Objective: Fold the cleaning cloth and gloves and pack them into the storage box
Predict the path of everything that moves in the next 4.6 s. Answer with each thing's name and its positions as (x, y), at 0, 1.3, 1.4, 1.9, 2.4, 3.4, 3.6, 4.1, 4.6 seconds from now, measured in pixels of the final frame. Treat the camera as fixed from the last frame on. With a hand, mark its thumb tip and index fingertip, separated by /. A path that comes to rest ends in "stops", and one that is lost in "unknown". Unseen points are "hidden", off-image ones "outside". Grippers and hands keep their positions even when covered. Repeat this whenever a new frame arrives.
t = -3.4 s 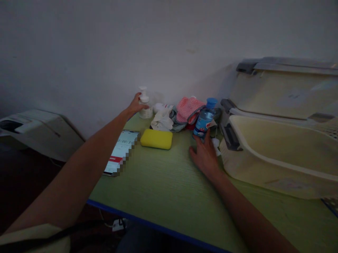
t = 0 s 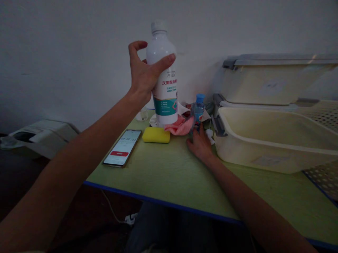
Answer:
white disinfectant bottle with teal label: (163, 77) (170, 142) (169, 142) (172, 141) (170, 141) (169, 139) (170, 137) (177, 132) (304, 41)
left hand: (166, 57)/(149, 39) (167, 115)/(166, 119) (166, 115)/(165, 118) (165, 119)/(178, 128) (162, 119)/(177, 127) (161, 118)/(176, 129) (162, 120)/(177, 129) (165, 117)/(180, 125) (287, 38)/(261, 53)
right hand: (189, 140)/(191, 130) (178, 136)/(176, 131) (174, 140)/(174, 132) (172, 153)/(176, 136) (170, 154)/(175, 135) (168, 151)/(173, 136) (165, 163)/(182, 137) (178, 167)/(193, 135) (247, 129)/(290, 78)

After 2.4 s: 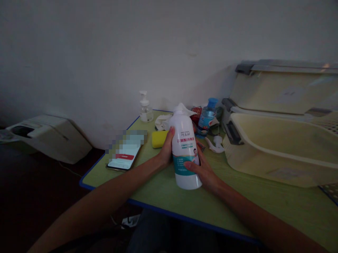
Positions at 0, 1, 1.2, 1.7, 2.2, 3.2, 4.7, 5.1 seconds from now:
white disinfectant bottle with teal label: (184, 149) (182, 146) (183, 145) (193, 141) hidden (283, 134) (265, 148) (265, 149)
left hand: (172, 123)/(188, 131) (171, 122)/(186, 133) (172, 123)/(188, 135) (180, 122)/(192, 130) outside/(306, 60) (257, 143)/(261, 124) (247, 153)/(251, 141) (247, 154)/(249, 142)
right hand: (182, 162)/(184, 140) (179, 158)/(182, 141) (175, 171)/(193, 143) (189, 177)/(207, 143) (283, 145)/outside (299, 150)/(282, 126) (283, 162)/(261, 142) (284, 161)/(262, 143)

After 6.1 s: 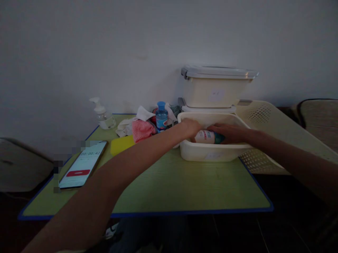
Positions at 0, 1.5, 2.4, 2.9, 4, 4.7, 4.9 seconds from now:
yellow and green sponge: (122, 145) (122, 145) (127, 144) (114, 134) (102, 128) (120, 113) (102, 112)
left hand: (195, 143)/(200, 131) (141, 138)/(139, 134) (128, 151)/(138, 138) (124, 143)/(127, 123) (141, 141)/(127, 125) (136, 117)/(134, 114) (140, 117)/(132, 109)
right hand: (219, 142)/(206, 132) (151, 150)/(146, 147) (151, 151)/(147, 146) (151, 150)/(147, 147) (151, 150)/(147, 138) (150, 153)/(145, 149) (150, 153)/(144, 150)

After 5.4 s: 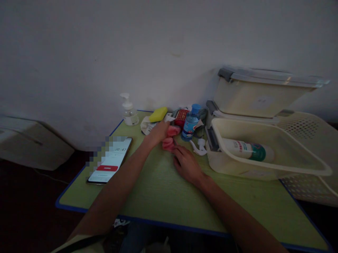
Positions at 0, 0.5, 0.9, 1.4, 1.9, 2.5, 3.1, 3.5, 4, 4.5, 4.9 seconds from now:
pink cleaning cloth: (171, 136) (162, 119) (160, 131) stops
blue bottle: (191, 122) (191, 122) (191, 122) (192, 121) (188, 120) (125, 102) (133, 115) stops
left hand: (167, 134)/(170, 127) (155, 117)/(158, 110) (183, 135)/(181, 108) (191, 128)/(189, 111) (190, 126)/(185, 105) (135, 97)/(120, 87) (139, 114)/(132, 106) (134, 113)/(127, 105) (143, 90)/(142, 82) (193, 126)/(191, 116) (178, 112)/(178, 111)

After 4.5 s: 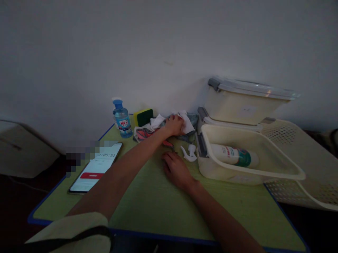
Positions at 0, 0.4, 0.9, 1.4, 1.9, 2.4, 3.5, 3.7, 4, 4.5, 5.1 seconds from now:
red paper cup: (178, 126) (167, 123) stops
grey-green cleaning cloth: (190, 128) (190, 128) (191, 121) (190, 120) (191, 125) (187, 111) (179, 144) stops
yellow and green sponge: hidden hidden hidden hidden hidden (190, 127) hidden hidden (194, 124) (189, 116) (178, 113)
white paper tissue: (186, 122) (186, 122) (184, 117) (179, 118) (173, 119) stops
left hand: (184, 131)/(183, 121) (171, 116)/(170, 115) (194, 133)/(194, 124) (180, 112)/(183, 104) (187, 127)/(190, 127) (179, 95)/(184, 98) (189, 132)/(196, 130) (191, 131)/(197, 128) (191, 128)/(195, 126) (186, 122)/(190, 112) (178, 120)/(178, 108)
right hand: (165, 163)/(161, 160) (165, 162)/(161, 161) (165, 163)/(160, 157) (165, 163)/(161, 161) (165, 164)/(161, 160) (165, 163)/(161, 161) (164, 164)/(160, 158) (164, 164)/(159, 157) (165, 162)/(161, 157) (177, 157)/(175, 155) (183, 143)/(184, 139)

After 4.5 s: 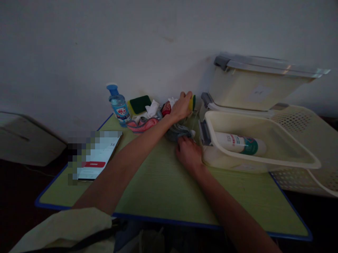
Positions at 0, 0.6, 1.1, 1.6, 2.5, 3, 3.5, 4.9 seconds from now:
grey-green cleaning cloth: (180, 131) (180, 131) (177, 128) (179, 127) (180, 122) stops
yellow and green sponge: (191, 103) (179, 99) (172, 101) (171, 109) (169, 138) (168, 142) (169, 143) (171, 136)
left hand: (189, 110)/(193, 98) (180, 107)/(179, 94) (176, 109)/(170, 98) (172, 113)/(167, 108) (161, 137)/(163, 131) (161, 134)/(161, 135) unknown
right hand: (179, 146)/(176, 145) (185, 132)/(186, 128) (185, 132)/(189, 124) (186, 129)/(191, 120) (174, 145)/(174, 128) (170, 147)/(169, 136) (170, 142)/(172, 145) (172, 143)/(180, 129)

